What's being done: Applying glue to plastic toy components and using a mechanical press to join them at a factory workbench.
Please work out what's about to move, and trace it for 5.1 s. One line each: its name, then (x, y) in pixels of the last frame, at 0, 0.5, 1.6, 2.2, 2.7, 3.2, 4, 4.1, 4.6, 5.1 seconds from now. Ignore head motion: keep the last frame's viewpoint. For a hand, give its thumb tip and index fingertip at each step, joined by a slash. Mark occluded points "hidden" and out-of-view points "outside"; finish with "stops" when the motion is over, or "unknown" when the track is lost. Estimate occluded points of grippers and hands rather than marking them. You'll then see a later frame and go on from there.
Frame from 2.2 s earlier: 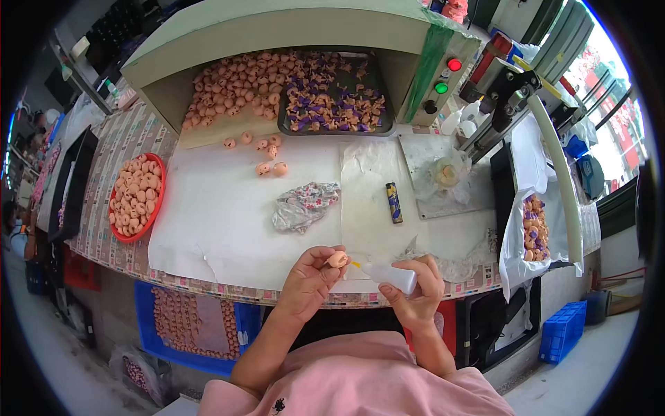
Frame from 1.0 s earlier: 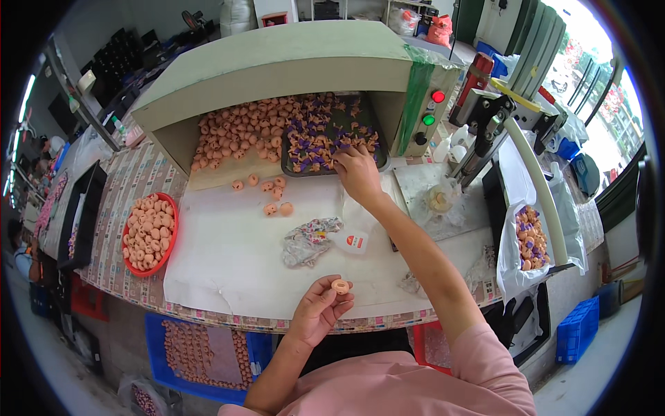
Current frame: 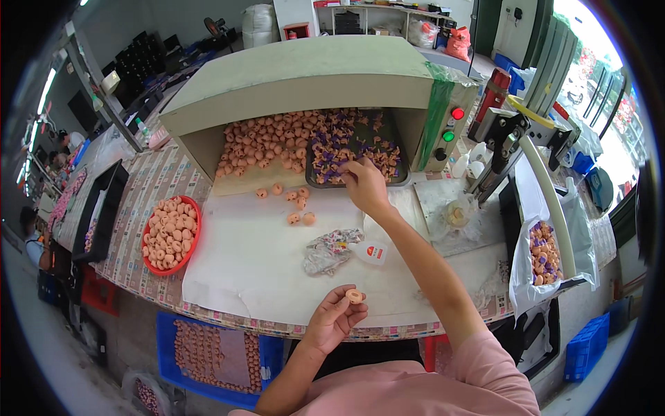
cream press lever: (552, 203) (552, 203) (582, 174) (488, 79) (488, 79) (488, 79) (569, 190) (549, 196) stops
peach doll head: (354, 296) (357, 295) (372, 304) (362, 309) (397, 272) (461, 213) (455, 213) stops
purple doll body: (344, 172) (366, 289) (381, 294) (377, 297) (410, 258) (461, 208) hidden hidden hidden hidden
left hand: (346, 300)/(353, 289) (344, 294)/(354, 283) (368, 299)/(374, 294) (364, 303)/(369, 297) (408, 267)/(410, 258) (467, 213)/(462, 199) (448, 232)/(453, 209) (408, 223)/(408, 200) (315, 213)/(296, 189) (311, 221)/(304, 212)
right hand: (346, 175)/(345, 168) (369, 295)/(365, 279) (535, 171)/(538, 155) (469, 227)/(468, 220) (538, 236)/(549, 222) (516, 230)/(516, 219) (607, 259)/(614, 228) (574, 268)/(582, 235) (467, 292)/(468, 270) (425, 295)/(422, 286)

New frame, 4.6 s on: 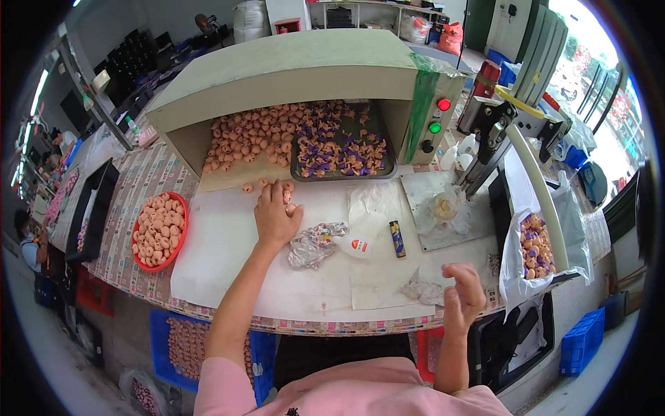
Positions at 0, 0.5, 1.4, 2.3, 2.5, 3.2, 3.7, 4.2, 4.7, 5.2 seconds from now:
white glue bottle: (354, 245) (354, 245) (350, 258) (397, 298) (399, 296) (388, 301) (396, 302) (394, 303) (399, 300) (356, 258)
peach doll head: hidden (292, 209) (289, 261) (343, 284) (340, 285) (342, 284) (344, 284) (347, 284) (346, 284) (335, 285)
peach doll head: hidden hidden (281, 285) (326, 312) (323, 311) (326, 312) (329, 312) (330, 313) (329, 313) (322, 314)
peach doll head: hidden hidden (282, 298) (325, 318) (322, 318) (326, 319) (329, 319) (330, 319) (329, 319) (324, 321)
left hand: (299, 208)/(280, 183) (295, 215)/(288, 206) (283, 265)/(285, 247) (334, 288)/(339, 277) (330, 288)/(337, 275) (334, 288)/(342, 277) (337, 291)/(343, 277) (340, 293)/(344, 276) (338, 292)/(342, 276) (323, 285)/(340, 279)
right hand: (452, 288)/(453, 266) (408, 291)/(405, 282) (355, 264)/(357, 241) (380, 305)/(397, 289) (385, 302)/(398, 287) (369, 306)/(386, 288) (380, 303)/(395, 289) (380, 305)/(393, 291) (384, 301)/(398, 288) (352, 261)/(359, 245)

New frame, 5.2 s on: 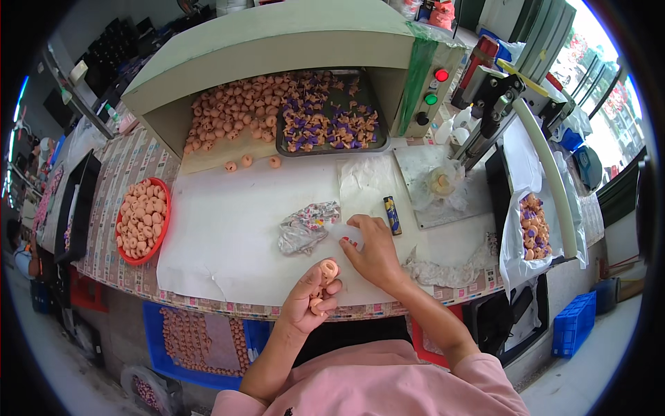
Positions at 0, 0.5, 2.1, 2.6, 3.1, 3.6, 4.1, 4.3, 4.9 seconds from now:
cream press lever: (553, 172) (553, 172) (553, 172) (578, 54) (480, 41) (480, 41) (480, 41) (480, 41) (568, 184)
peach doll head: (328, 269) (324, 265) (356, 277) (356, 280) (337, 271) (411, 204) (445, 185) (448, 186) (440, 183)
purple doll body: hidden hidden (368, 274) (371, 268) (345, 258) (421, 192) (455, 178) (460, 182) hidden
peach doll head: (319, 310) (312, 308) (335, 313) (346, 316) (331, 309) (399, 238) hidden hidden hidden
left hand: (316, 269)/(334, 262) (306, 270)/(325, 259) (345, 276)/(355, 278) (354, 278)/(369, 274) (338, 272)/(349, 266) (428, 204)/(424, 203) (459, 186)/(455, 177) (462, 190)/(460, 179) (462, 199)/(460, 190)
right hand: (346, 241)/(353, 224) (347, 128)/(343, 113) (365, 282)/(364, 267) (560, 88)/(555, 68) (453, 189)/(463, 179) (550, 214)/(562, 205) (521, 207)/(522, 197) (541, 150)/(552, 136) (605, 210)/(601, 185)

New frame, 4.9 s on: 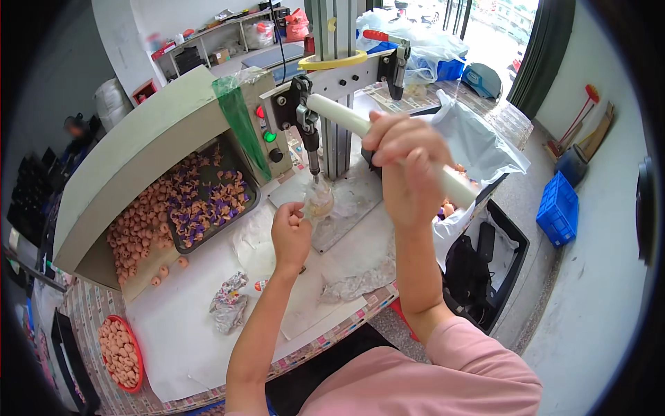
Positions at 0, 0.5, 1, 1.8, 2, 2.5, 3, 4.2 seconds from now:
white glue bottle: (259, 285) (259, 285) (272, 293) (311, 315) stops
cream press lever: (390, 142) (368, 140) stops
peach doll head: hidden (244, 315) (221, 339) (231, 337) (234, 336) stops
peach doll head: hidden (247, 346) (230, 371) (242, 369) stops
left hand: (308, 219)/(302, 213) (234, 316)/(241, 302) (213, 345)/(215, 330) (228, 342)/(229, 328) (229, 341)/(229, 328) (228, 341)/(230, 328) (235, 343)/(228, 330) (242, 343)/(230, 330)
right hand: (414, 159)/(385, 133) (267, 282)/(259, 264) (242, 317)/(235, 300) (257, 348)/(261, 330) (254, 351)/(258, 330) (250, 351)/(255, 329) (256, 348)/(259, 330) (261, 341)/(264, 324)

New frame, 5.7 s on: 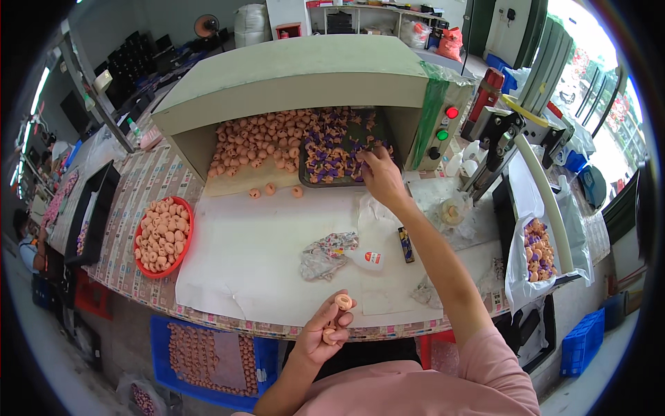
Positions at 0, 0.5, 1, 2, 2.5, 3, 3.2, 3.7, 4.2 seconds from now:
cream press lever: (549, 198) (549, 198) (549, 198) (549, 198) (549, 198) (549, 198) (549, 198) (505, 90) (556, 206)
peach doll head: (343, 302) (359, 298) (367, 310) (350, 305) (359, 289) (444, 213) (453, 214) (449, 211) (449, 211)
purple doll body: (363, 156) (373, 289) (387, 303) (368, 289) (394, 273) (462, 205) (467, 208) (474, 211) hidden
peach doll head: (329, 336) (343, 323) hidden hidden hidden hidden hidden hidden (398, 295)
left hand: (333, 304)/(344, 292) (352, 296)/(359, 288) (368, 305)/(371, 304) (363, 302)/(371, 292) (388, 284)/(395, 276) (467, 216)/(460, 214) (472, 213)/(467, 202) (463, 222)/(461, 211) (414, 271)/(417, 261)
right hand: (365, 169)/(362, 159) (375, 297)/(370, 282) (387, 309)/(382, 297) (474, 216)/(478, 205) (548, 242)/(567, 231) (506, 264)/(513, 248) (502, 265)/(508, 250) (522, 125)/(545, 105) (565, 241)/(566, 211)

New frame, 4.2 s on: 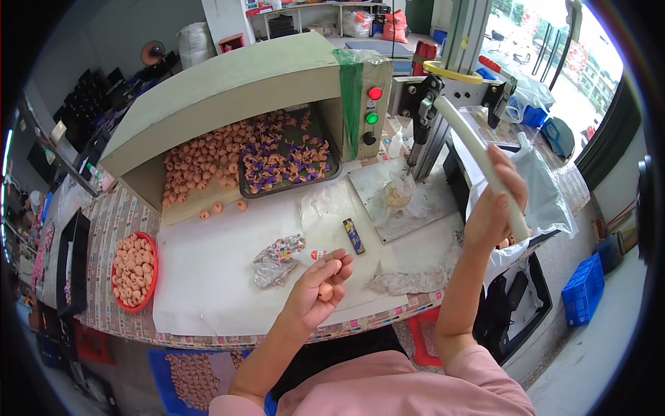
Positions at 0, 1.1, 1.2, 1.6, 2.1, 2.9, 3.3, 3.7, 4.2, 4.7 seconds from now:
white glue bottle: (314, 256) (349, 295) (349, 299) (339, 305) (333, 305) (334, 309) (335, 307) (337, 300) (300, 251) (296, 248)
peach doll head: (325, 291) (273, 303) (275, 304) (279, 303) (282, 304) (285, 301) (286, 300) (285, 300) (278, 303) (276, 309)
left hand: (337, 264)/(341, 253) (266, 308)/(270, 293) (267, 309)/(273, 296) (264, 302)/(283, 296) (267, 302)/(284, 295) (275, 305)/(283, 291) (277, 305)/(284, 291) (277, 305)/(282, 289) (269, 310)/(277, 294) (261, 309)/(275, 298)
right hand: (503, 203)/(497, 165) (312, 313)/(324, 293) (311, 316)/(325, 296) (305, 321)/(320, 298) (304, 318)/(315, 299) (309, 319)/(323, 300) (315, 316)/(327, 299) (320, 307)/(331, 291) (302, 253)/(299, 239) (282, 169)/(278, 162)

